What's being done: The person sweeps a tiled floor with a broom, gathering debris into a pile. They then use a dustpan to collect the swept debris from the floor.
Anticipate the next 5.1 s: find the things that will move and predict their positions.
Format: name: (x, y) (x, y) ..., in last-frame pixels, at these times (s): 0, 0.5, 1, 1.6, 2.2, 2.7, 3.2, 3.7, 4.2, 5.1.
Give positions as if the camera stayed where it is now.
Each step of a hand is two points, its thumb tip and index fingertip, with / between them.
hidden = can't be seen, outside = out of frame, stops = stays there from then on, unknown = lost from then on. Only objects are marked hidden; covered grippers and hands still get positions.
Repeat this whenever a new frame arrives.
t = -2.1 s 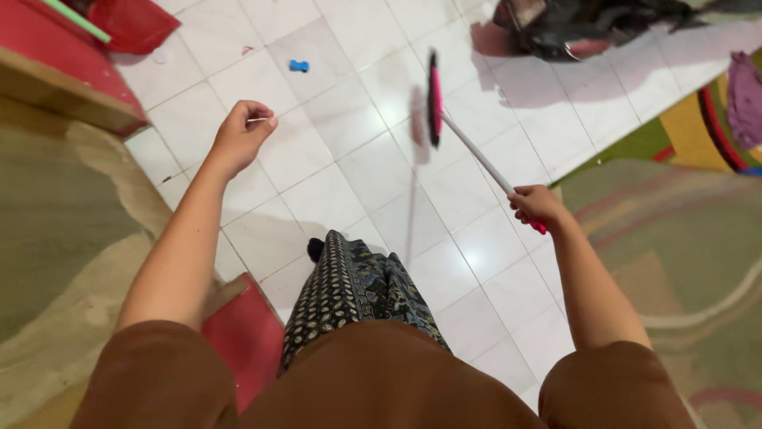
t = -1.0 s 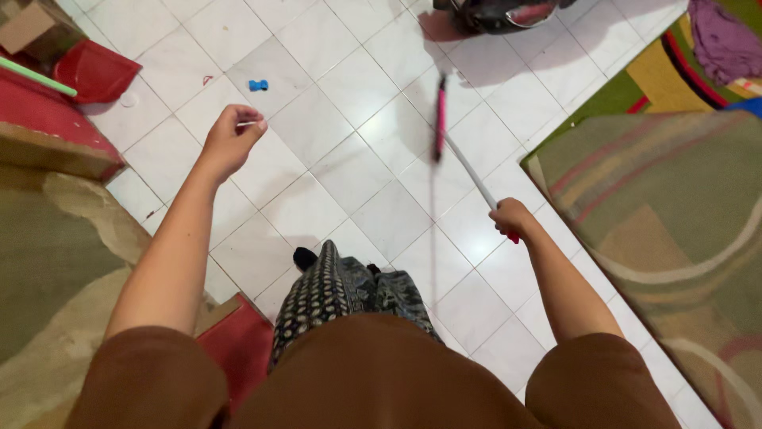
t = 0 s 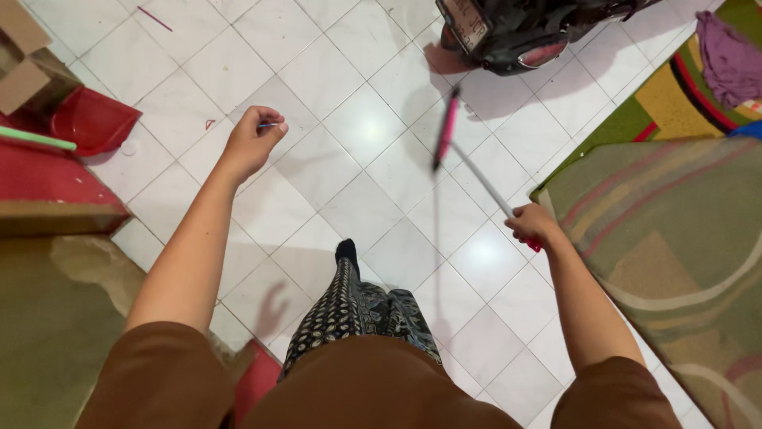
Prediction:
pink broom with grey handle: (476, 173) (394, 170) (435, 151) (449, 154) (474, 110) (478, 113) (435, 75) (465, 110) (402, 64) (419, 16)
small thin white stick: (269, 125) (243, 125) (237, 114) (230, 117) (295, 97) (302, 104) (274, 106) (284, 101) (255, 83) (312, 73)
left hand: (284, 128)/(276, 119) (257, 127)/(251, 121) (253, 114)/(245, 108) (247, 116)/(236, 110) (312, 92)/(300, 88) (320, 101)/(306, 96) (291, 98)/(278, 96) (299, 96)/(288, 93) (271, 76)/(260, 74) (323, 64)/(311, 65)
right hand: (508, 222)/(512, 222) (426, 203)/(430, 209) (489, 191)/(485, 189) (477, 177)/(482, 184) (542, 136)/(541, 140) (506, 137)/(514, 141) (492, 102)/(490, 103) (500, 142)/(496, 138) (464, 81)/(461, 80) (481, 30)/(475, 28)

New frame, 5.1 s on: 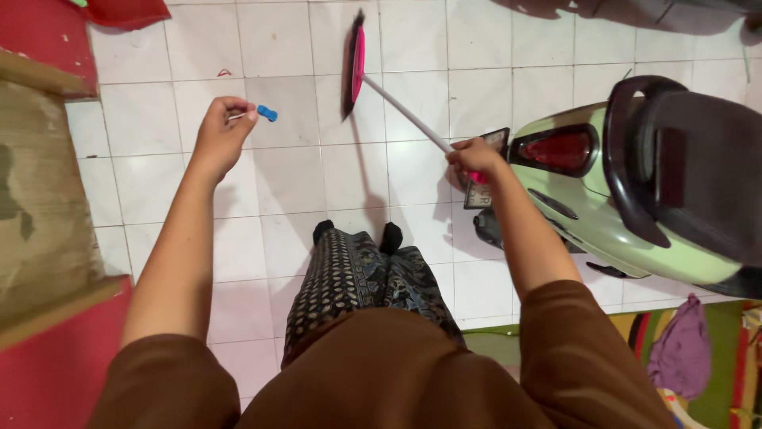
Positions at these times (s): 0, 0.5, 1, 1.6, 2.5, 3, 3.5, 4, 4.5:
pink broom with grey handle: (405, 112) (477, 132) (403, 127) (407, 125) (368, 160) (258, 120) (292, 183) (230, 154) (152, 243)
small thin white stick: (238, 116) (259, 114) (256, 113) (185, 180) (111, 169) (29, 206) (21, 199) outside outside
left hand: (253, 115)/(245, 106) (277, 112)/(270, 106) (274, 111)/(265, 102) (201, 173)/(192, 167) (124, 164)/(119, 159) (40, 200)/(38, 195) (34, 195)/(30, 188) outside outside
right hand: (449, 160)/(449, 153) (484, 182)/(487, 176) (453, 173)/(453, 165) (429, 157)/(435, 161) (413, 186)/(418, 192) (308, 156)/(312, 163) (341, 208)/(347, 216) (276, 193)/(284, 196) (225, 251)/(228, 238)

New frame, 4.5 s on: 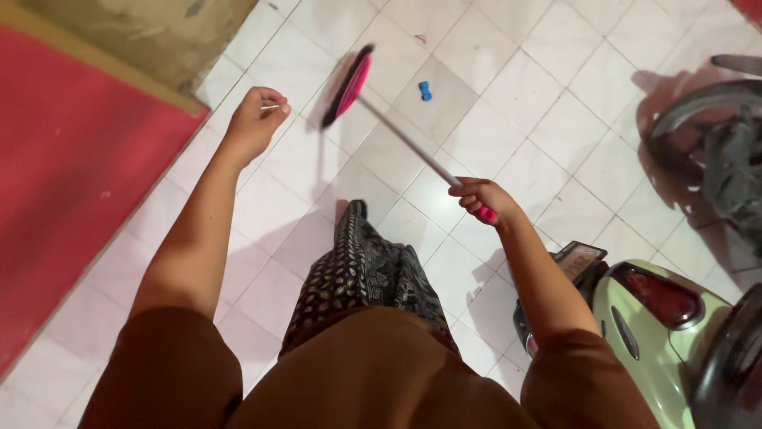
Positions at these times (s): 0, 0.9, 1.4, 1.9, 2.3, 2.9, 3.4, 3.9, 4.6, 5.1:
pink broom with grey handle: (402, 137) (365, 153) (389, 162) (390, 120) (296, 141) (415, 67) (400, 79) (450, 102) (454, 68) (358, 34)
small thin white stick: (270, 107) (163, 154) (160, 159) hidden hidden hidden hidden outside outside hidden
left hand: (287, 109)/(277, 102) (181, 152)/(173, 146) (178, 158)/(170, 152) (161, 118)/(153, 111) (148, 82)/(139, 74) (153, 44)/(144, 35) outside outside outside outside
right hand: (457, 192)/(452, 182) (428, 189)/(424, 180) (443, 201)/(437, 191) (435, 161)/(436, 160) (356, 168)/(354, 158) (448, 114)/(452, 121) (452, 123)/(448, 117) (475, 149)/(478, 151) (475, 124)/(478, 123) (403, 85)/(400, 78)

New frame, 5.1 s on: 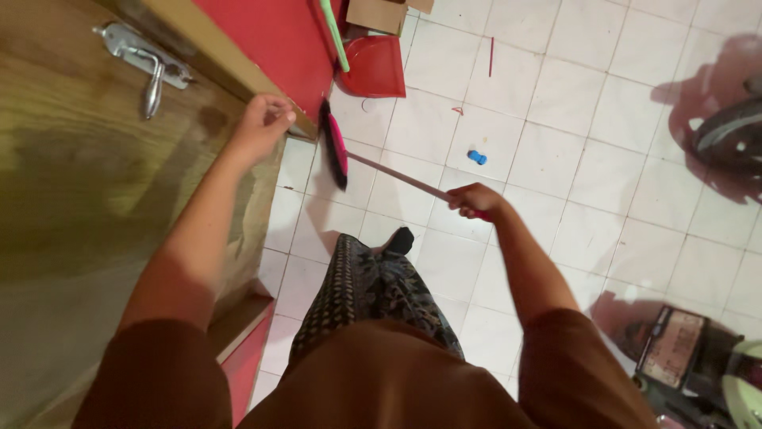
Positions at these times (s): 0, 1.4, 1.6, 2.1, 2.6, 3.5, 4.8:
pink broom with grey handle: (395, 174) (549, 160) (556, 162) (605, 186) (655, 213) (604, 208) (569, 225)
red dustpan with green handle: (370, 67) (370, 67) (407, 116) (452, 121) (506, 122) (541, 150) (524, 163)
left hand: (292, 116)/(284, 105) (345, 113)/(310, 97) (347, 119)/(328, 107) (387, 133)/(376, 120) (443, 127)/(439, 112) (484, 158)/(478, 144) (478, 172)/(471, 158)
right hand: (453, 207)/(445, 197) (585, 232)/(578, 232) (596, 240)/(583, 241) (627, 271)/(617, 269) (652, 288)/(643, 292) (598, 254)/(600, 249) (617, 288)/(606, 278)

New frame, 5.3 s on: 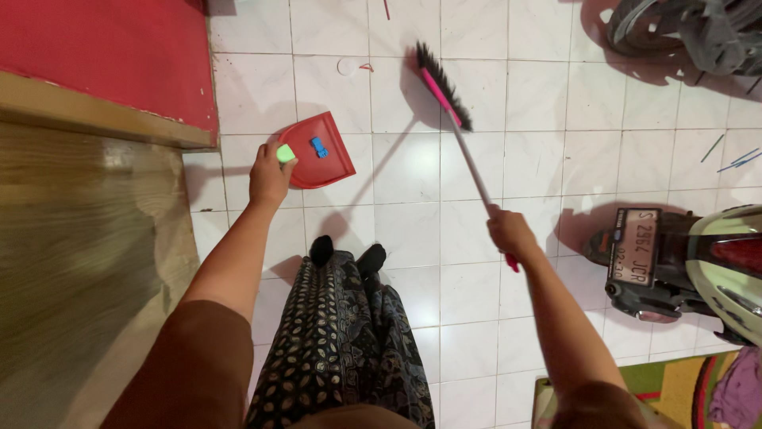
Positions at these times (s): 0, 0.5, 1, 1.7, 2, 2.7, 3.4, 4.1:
pink broom with grey handle: (470, 163) (392, 196) (385, 191) (405, 199) (360, 212) (322, 152) (323, 161) outside
red dustpan with green handle: (314, 151) (300, 155) (297, 152) (283, 165) (281, 163) (217, 170) (214, 148) outside
small blue toy: (318, 147) (318, 147) (318, 147) (318, 147) (318, 147) (318, 147) (223, 141) outside
left hand: (295, 161)/(280, 145) (286, 164)/(272, 150) (274, 158)/(259, 138) (268, 169)/(252, 151) (264, 166)/(248, 143) (201, 176)/(176, 162) (165, 159)/(144, 156) outside
right hand: (489, 219)/(490, 212) (426, 252)/(423, 245) (449, 260)/(446, 244) (430, 259)/(430, 254) (400, 266)/(398, 254) (370, 201)/(372, 193) (407, 227)/(402, 208) (365, 64)/(367, 53)

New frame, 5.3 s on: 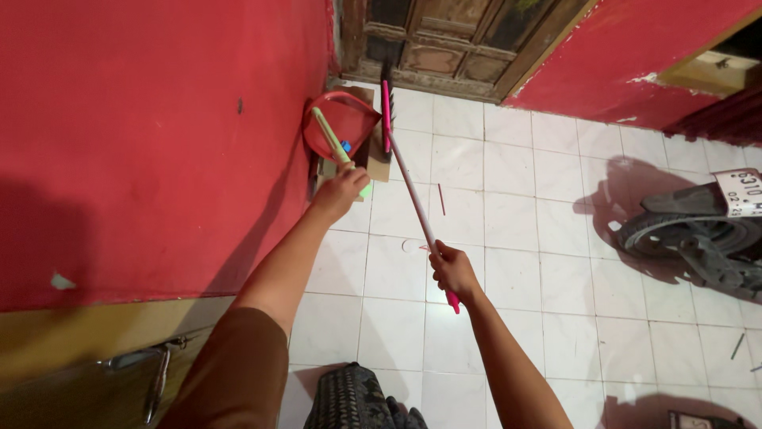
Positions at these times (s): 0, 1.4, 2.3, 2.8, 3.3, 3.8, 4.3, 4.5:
pink broom with grey handle: (411, 188) (419, 205) (541, 364) outside outside outside outside outside
red dustpan with green handle: (341, 125) (342, 104) (441, 220) (507, 324) (545, 385) (531, 392) (552, 427) outside
left hand: (353, 188)/(364, 182) (338, 195)/(347, 197) (380, 215)/(377, 200) (465, 299)/(465, 287) (502, 355)/(504, 340) (505, 364)/(509, 351) (511, 389)/(512, 375) (515, 399)/(516, 387)
right hand: (432, 253)/(427, 249) (440, 283)/(445, 269) outside/(557, 426) outside outside outside outside outside

